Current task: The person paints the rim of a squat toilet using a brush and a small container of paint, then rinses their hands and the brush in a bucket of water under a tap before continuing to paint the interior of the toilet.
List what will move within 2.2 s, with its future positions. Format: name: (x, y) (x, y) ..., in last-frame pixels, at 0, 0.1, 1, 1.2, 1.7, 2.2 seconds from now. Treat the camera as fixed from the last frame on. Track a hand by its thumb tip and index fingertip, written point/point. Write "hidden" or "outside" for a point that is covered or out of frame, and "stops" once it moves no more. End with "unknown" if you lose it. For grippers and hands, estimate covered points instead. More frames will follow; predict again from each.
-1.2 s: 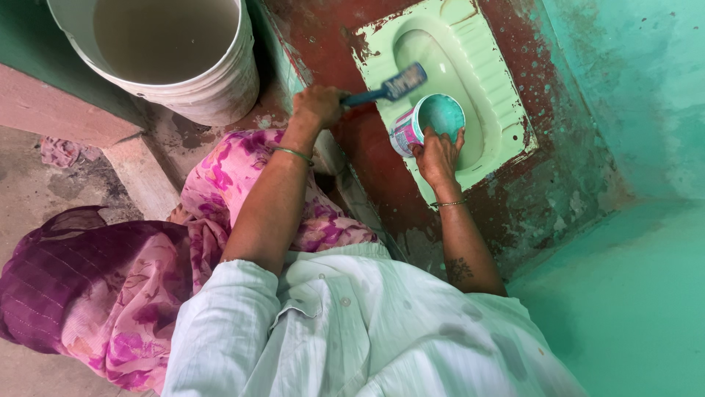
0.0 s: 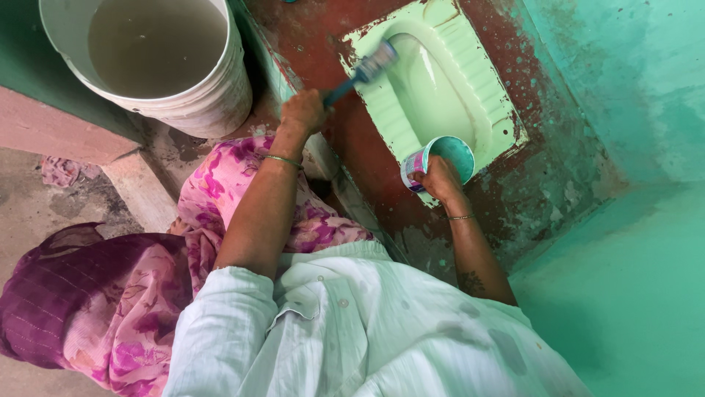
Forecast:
blue-handled brush: (359, 76) (383, 107) (386, 119) (359, 70) (392, 123) (363, 76)
left hand: (330, 111)/(328, 100) (343, 129)/(350, 115) (342, 132)/(347, 121) (333, 100)/(327, 92) (346, 130)/(346, 117) (332, 114)/(335, 90)
right hand: (410, 175)/(419, 170) (411, 175)/(420, 169) (411, 177)/(430, 179) (411, 176)/(425, 174) stops

